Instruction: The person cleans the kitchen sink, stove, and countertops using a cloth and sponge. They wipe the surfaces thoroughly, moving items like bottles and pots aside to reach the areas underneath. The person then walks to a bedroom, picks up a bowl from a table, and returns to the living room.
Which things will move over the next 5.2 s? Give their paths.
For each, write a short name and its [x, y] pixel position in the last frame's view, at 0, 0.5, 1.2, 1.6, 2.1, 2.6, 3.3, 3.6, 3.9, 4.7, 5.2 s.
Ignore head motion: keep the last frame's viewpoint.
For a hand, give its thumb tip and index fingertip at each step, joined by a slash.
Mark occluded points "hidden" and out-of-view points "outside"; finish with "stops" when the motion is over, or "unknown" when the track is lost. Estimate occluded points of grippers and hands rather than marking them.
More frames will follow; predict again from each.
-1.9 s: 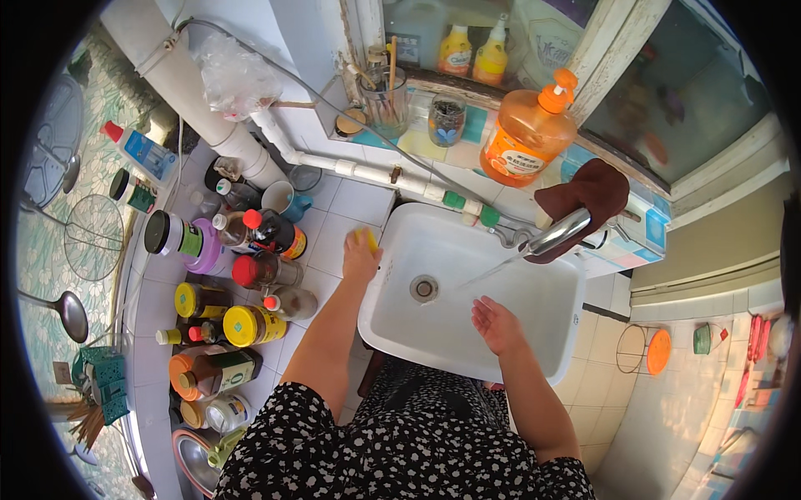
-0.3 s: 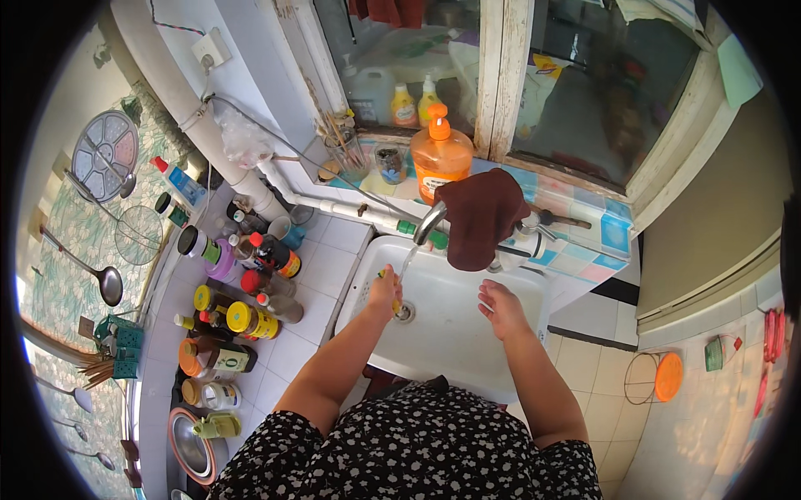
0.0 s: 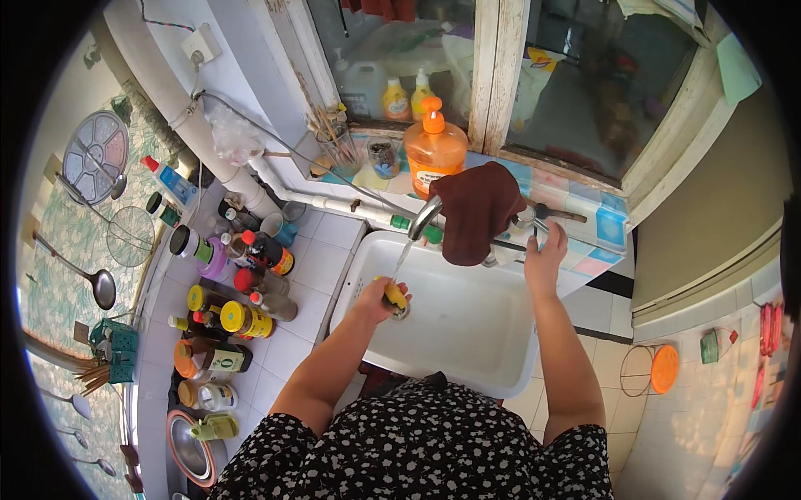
yellow and green sponge: [396, 296] [386, 295] [392, 276] [391, 284] [390, 292] [427, 302] [418, 297] [407, 284] [371, 188] [395, 154] [383, 146]
left hand: [390, 278]/[393, 281] [371, 276]/[389, 285] [377, 258]/[396, 266] [382, 250]/[386, 269] [377, 266]/[391, 277] [353, 268]/[373, 270] [392, 290]/[399, 290] [395, 277]/[392, 277] [362, 185]/[355, 175] [382, 155]/[392, 151] [377, 159]/[366, 124]
right hand: [530, 239]/[549, 221] [515, 246]/[534, 230] [464, 286]/[458, 287] [464, 292]/[456, 292] [430, 281]/[422, 287] [419, 289]/[419, 284] [405, 291]/[404, 281] [403, 282]/[398, 276] [450, 282]/[443, 281] [489, 295]/[481, 290] [474, 238]/[503, 222]

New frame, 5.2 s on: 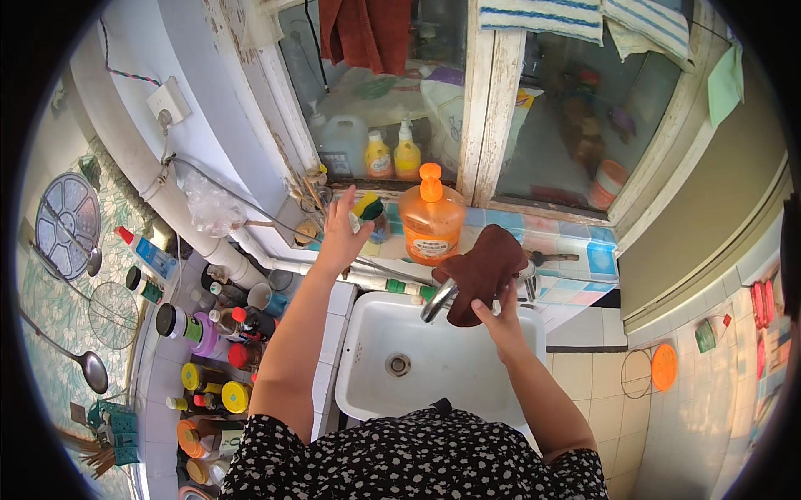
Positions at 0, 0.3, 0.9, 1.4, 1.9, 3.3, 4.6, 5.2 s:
dark brown cleaning cloth: [482, 271] [489, 298] [435, 293] [397, 375] [477, 409] outside hidden outside
left hand: [367, 226]/[353, 189] [355, 257]/[347, 231] [338, 292]/[395, 264] [357, 342]/[378, 326] [470, 383]/[489, 373] outside outside unknown
right hand: [478, 301]/[502, 277] [498, 297]/[494, 286] [457, 324]/[434, 280] [434, 385]/[432, 349] [511, 388]/[471, 370] outside outside outside

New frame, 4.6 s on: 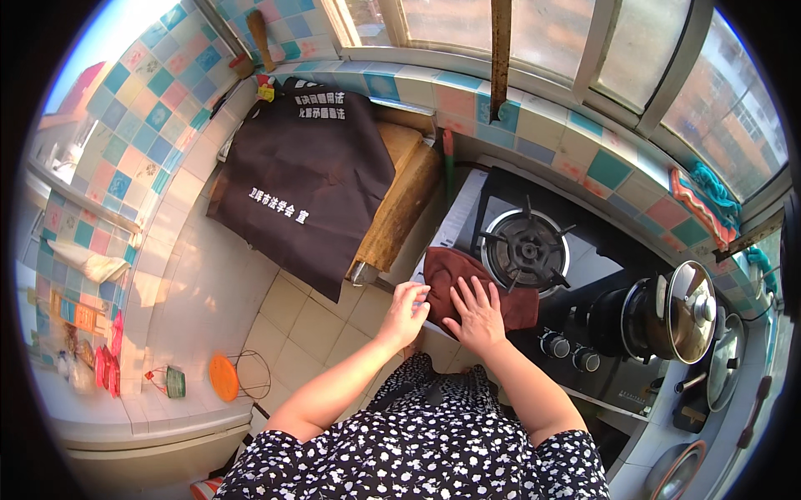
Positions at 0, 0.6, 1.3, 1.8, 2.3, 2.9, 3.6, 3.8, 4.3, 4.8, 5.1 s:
dark brown cleaning cloth: [473, 291] [504, 331] [624, 399] [603, 345] [588, 244] [521, 196] [570, 215] [586, 239] [589, 248] [600, 281] [600, 296]
left hand: [426, 306]/[427, 288] [443, 273]/[452, 257] [435, 244]/[443, 233] [438, 247]/[442, 235] [450, 262]/[445, 236] [456, 272]/[447, 244] [462, 264]/[451, 238] [467, 262]/[456, 236] [471, 267]/[480, 224] [481, 278]/[493, 232] [482, 277]/[495, 232]
right hand: [446, 320]/[453, 288] [497, 362]/[506, 339] [621, 412]/[634, 403] [602, 351]/[598, 340] [572, 260]/[574, 240] [527, 207]/[514, 197] [578, 238]/[573, 220] [583, 273]/[585, 251] [577, 291]/[588, 263] [573, 319]/[595, 296] [559, 335]/[587, 321]

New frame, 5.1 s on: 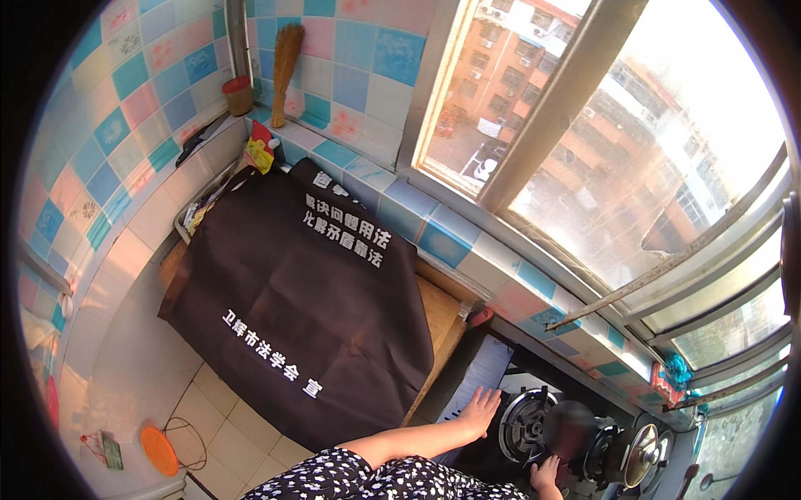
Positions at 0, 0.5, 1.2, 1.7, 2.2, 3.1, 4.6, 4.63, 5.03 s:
dark brown cleaning cloth: [567, 437] [535, 466] [473, 452] [455, 449] [493, 460] [560, 494] outside outside [600, 483]
left hand: [482, 437]/[498, 398] [479, 434]/[496, 396] [472, 394]/[476, 370] [456, 414]/[462, 394] [454, 416]/[460, 398] [451, 428]/[448, 408] [570, 496]/[579, 494] [572, 499]/[581, 497] outside/[593, 490]
right hand: [530, 467]/[553, 455] [488, 486]/[516, 472] [442, 457]/[469, 438] [464, 473]/[463, 459] [474, 483]/[492, 471] [560, 496]/[568, 486] outside outside [583, 493]/[598, 480]

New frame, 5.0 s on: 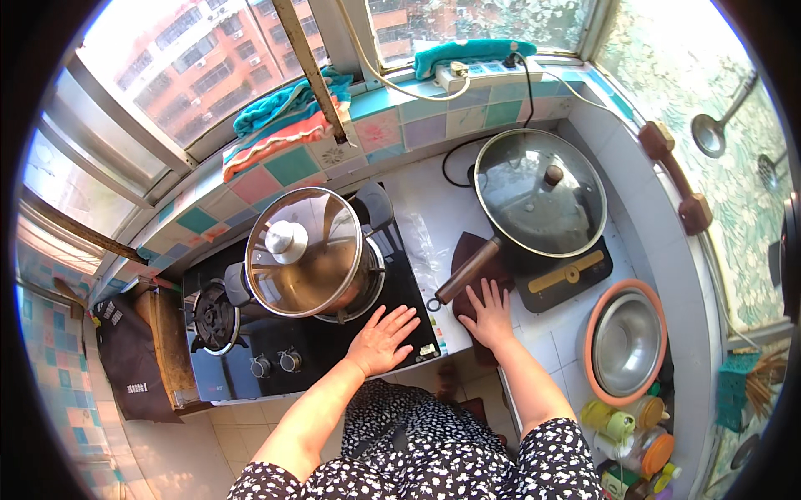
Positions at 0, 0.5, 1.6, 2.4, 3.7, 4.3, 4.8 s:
dark brown cleaning cloth: [481, 285] [441, 208] [554, 396] [473, 277] [451, 248] [424, 204] [422, 201]
right hand: [462, 318]/[470, 285] [419, 222]/[424, 195] [538, 411]/[555, 398] [448, 305]/[438, 283] [434, 252]/[428, 237] [400, 217]/[389, 205] [402, 225]/[389, 213]

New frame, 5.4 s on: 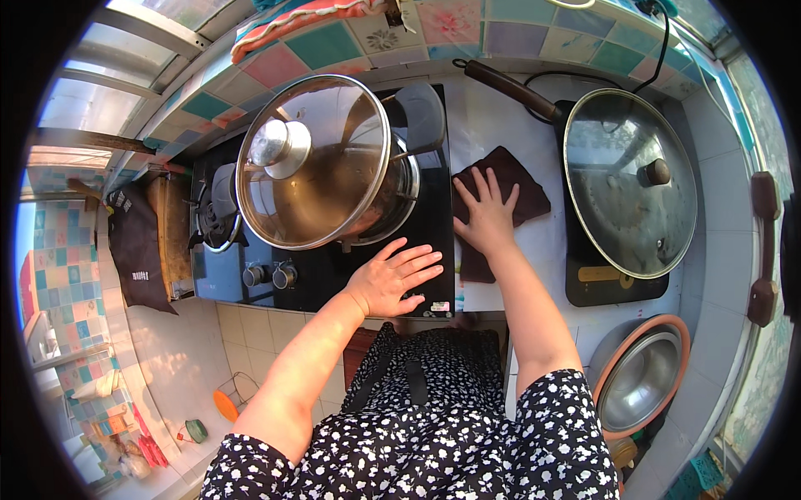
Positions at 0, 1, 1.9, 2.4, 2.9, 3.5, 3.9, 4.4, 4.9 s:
dark brown cleaning cloth: [498, 204] [543, 332] [512, 464] [526, 450] [520, 483] outside stops
clear bottle with red cap: outside outside outside outside outside outside outside [541, 489] [551, 469]
left hand: [419, 298]/[441, 269] [412, 291]/[434, 265] [416, 274]/[436, 250] [494, 373]/[525, 361] [497, 390]/[528, 368] [502, 413]/[535, 388] [503, 415]/[533, 391] [493, 417]/[533, 400] [494, 417]/[534, 401]
right hand: [457, 222]/[458, 185] [518, 327]/[542, 303] [513, 444]/[536, 449] [520, 421]/[544, 425] [510, 458]/[532, 459] outside outside [529, 471]/[550, 482] [538, 450]/[561, 464]

